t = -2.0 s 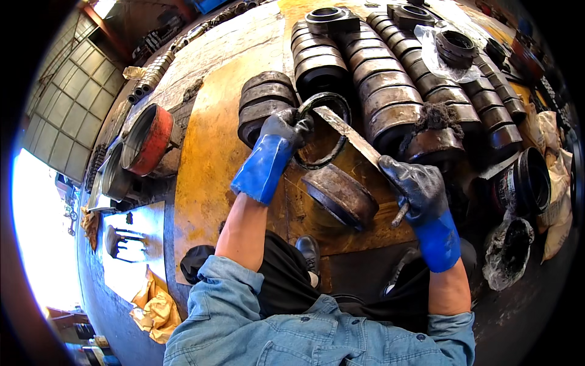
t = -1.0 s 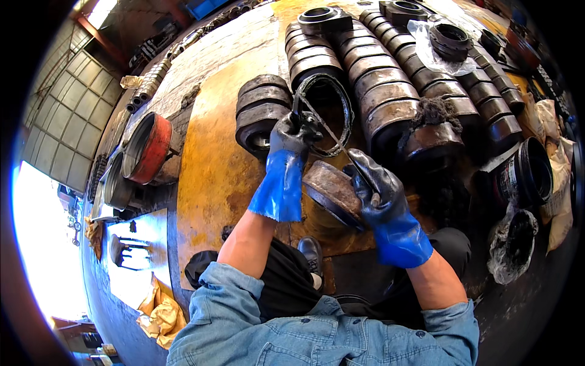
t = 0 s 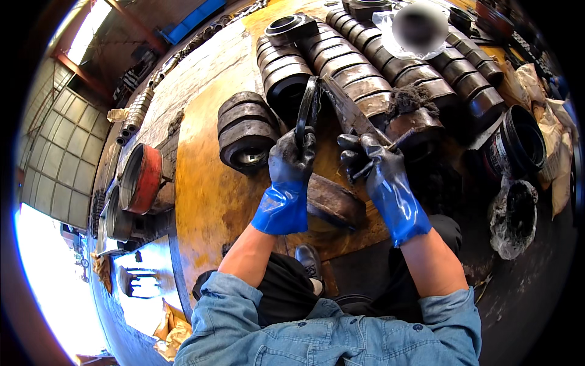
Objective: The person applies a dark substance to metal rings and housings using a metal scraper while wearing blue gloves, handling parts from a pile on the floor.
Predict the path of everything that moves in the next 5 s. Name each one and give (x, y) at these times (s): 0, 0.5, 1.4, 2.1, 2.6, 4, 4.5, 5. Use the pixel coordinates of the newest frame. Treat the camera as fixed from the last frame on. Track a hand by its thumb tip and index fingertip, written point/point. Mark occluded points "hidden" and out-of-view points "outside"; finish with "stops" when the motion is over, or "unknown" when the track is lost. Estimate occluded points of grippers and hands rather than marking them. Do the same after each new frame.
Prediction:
black greasy metal ring: (308, 114) (292, 98) (266, 90) (284, 96) (262, 106) (271, 107) (300, 123) (297, 135)
flat metal scraper with T-handle: (353, 117) (365, 111) (351, 106) (504, 111) (518, 233) (489, 251) (390, 125) (337, 133)
left hand: (308, 136)/(307, 131) (280, 127)/(280, 119) (249, 122)/(253, 116) (268, 123)/(273, 119) (248, 140)/(253, 137) (252, 154)/(256, 150) (282, 130)/(284, 127) (279, 140)/(281, 137)
right hand: (364, 137)/(356, 135) (385, 130)/(370, 126) (385, 135)/(373, 130) (518, 151)/(508, 141) (513, 243)/(511, 242) (467, 285)/(467, 284) (412, 136)/(398, 120) (376, 152)/(359, 138)

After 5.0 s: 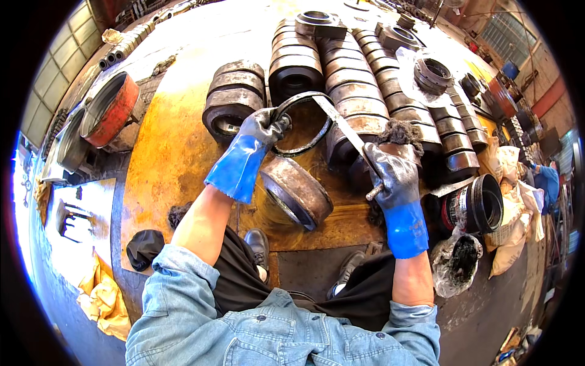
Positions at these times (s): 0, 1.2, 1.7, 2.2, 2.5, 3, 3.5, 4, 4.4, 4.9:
black greasy metal ring: (303, 124) (283, 66) (283, 67) hidden hidden hidden hidden hidden (319, 111) (302, 118)
flat metal scraper with T-handle: (352, 137) (322, 141) (336, 133) (342, 131) (421, 136) (461, 267) (443, 271) (479, 216) (392, 142) (351, 125)
left hand: (284, 121)/(286, 119) (259, 94)/(266, 87) (256, 94)/(263, 86) unknown
right hand: (378, 167)/(370, 150) (339, 161)/(325, 159) (359, 150)/(345, 149) (362, 142)/(356, 148) (434, 155)/(421, 151) (452, 271)/(452, 271) (404, 311)/(412, 304) (476, 233)/(474, 225) (401, 149)/(387, 151) (373, 147)/(357, 135)

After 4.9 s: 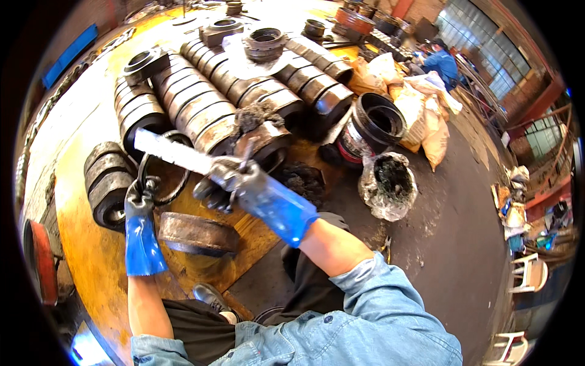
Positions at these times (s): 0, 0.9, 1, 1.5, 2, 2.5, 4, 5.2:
black greasy metal ring: (165, 168) (189, 137) (190, 136) (178, 156) (159, 142) (155, 159) (132, 140) (150, 150)
flat metal scraper with T-handle: (187, 158) (212, 150) (209, 153) (186, 183) (199, 174) (207, 154) (201, 161) (208, 149)
left hand: (146, 184)/(150, 177) (165, 172)/(156, 166) (171, 169)/(161, 162) (160, 179)/(158, 180) (149, 170)/(153, 170) (141, 181)/(142, 182) (129, 174)/(134, 169) (145, 179)/(147, 178)
right hand: (214, 165)/(200, 162) (230, 159)/(221, 161) (225, 163)/(217, 165) (218, 191)/(203, 178) (216, 184)/(212, 180) (242, 170)/(230, 158) (225, 169)/(218, 168) (229, 167)/(223, 149)

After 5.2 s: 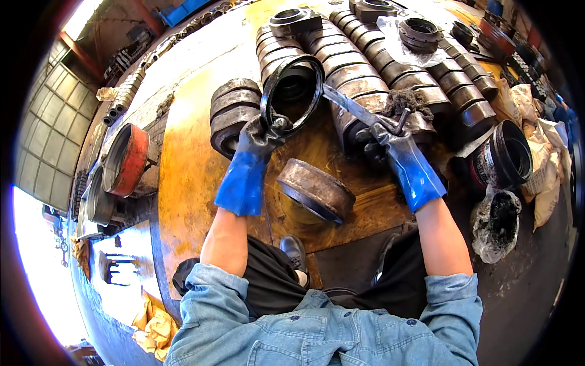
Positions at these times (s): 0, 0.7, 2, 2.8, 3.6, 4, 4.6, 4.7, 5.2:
black greasy metal ring: (292, 95) (276, 77) (253, 74) (247, 67) (277, 78) (312, 102) (322, 100) (305, 88) (301, 83)
flat metal scraper with T-handle: (358, 112) (335, 130) (346, 107) (329, 118) (358, 103) (374, 104) (374, 110) (389, 102) (381, 106)
left hand: (279, 121)/(281, 120) (272, 112)/(277, 106) (256, 107)/(259, 99) (251, 107)/(254, 95) (273, 115)/(280, 110) (292, 133)/(301, 129) (303, 128)/(310, 125) (293, 118)/(300, 113) (291, 115)/(297, 111)
right hand: (376, 135)/(372, 117) (365, 139)/(351, 138) (375, 129)/(364, 127) (363, 135)/(352, 135) (395, 125)/(378, 121) (411, 120)/(393, 121) (414, 127)/(394, 129) (422, 128)/(404, 125) (417, 131)/(399, 129)

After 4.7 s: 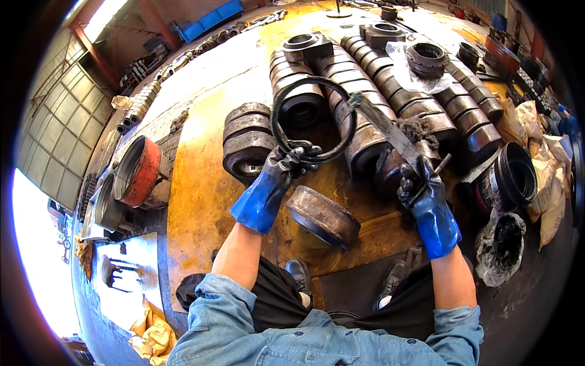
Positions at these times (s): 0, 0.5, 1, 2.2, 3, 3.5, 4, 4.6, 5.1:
black greasy metal ring: (314, 120) (310, 115) (344, 144) (309, 132) (310, 131) (329, 127) (332, 155) (327, 133) (341, 131)
flat metal scraper with T-handle: (393, 134) (386, 137) (386, 140) (494, 254) (485, 294) (482, 164) (371, 135) (380, 147) (360, 143)
left hand: (302, 149)/(308, 144) (300, 146)/(306, 142) (323, 171)/(329, 167) (287, 157)/(294, 148) (294, 160)/(302, 153) (316, 157)/(322, 152) (309, 174)/(311, 171) (310, 161)/(316, 157) (312, 170)/(308, 162)
right hand: (424, 158)/(407, 156) (420, 161)/(403, 159) (418, 157)/(399, 158) (484, 260)/(488, 260) (468, 317)/(471, 315) (492, 185)/(483, 187) (392, 148)/(378, 152) (406, 156)/(392, 161) (383, 158)/(369, 156)

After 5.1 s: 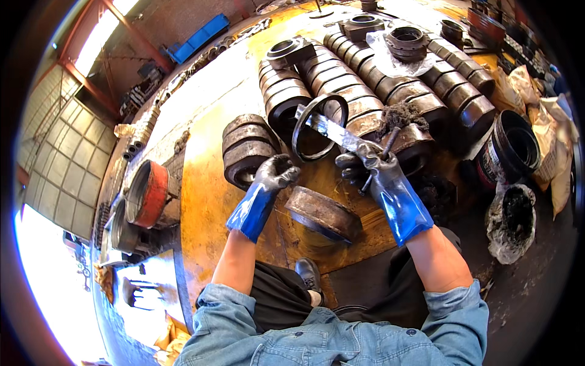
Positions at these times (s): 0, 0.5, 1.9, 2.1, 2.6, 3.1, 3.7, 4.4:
black greasy metal ring: (320, 127) (328, 123) (294, 131) (290, 120) (292, 124) (305, 144) (275, 110) (302, 139)
flat metal scraper with T-handle: (340, 135) (353, 129) (356, 138) (346, 154) (350, 139) (333, 148) (328, 158) (324, 147)
left hand: (304, 167)/(301, 161) (304, 137)/(303, 135) (280, 152)/(283, 150) (280, 148)/(285, 144) (285, 152)/(289, 148) (289, 164)/(291, 162) (273, 146)/(277, 138) (290, 162)/(293, 160)
right hand: (364, 146)/(352, 146) (368, 153)/(360, 135) (373, 152)/(370, 152) (364, 160)/(355, 164) (366, 150)/(361, 151) (373, 165)/(358, 152) (353, 168)/(343, 168) (368, 169)/(347, 155)

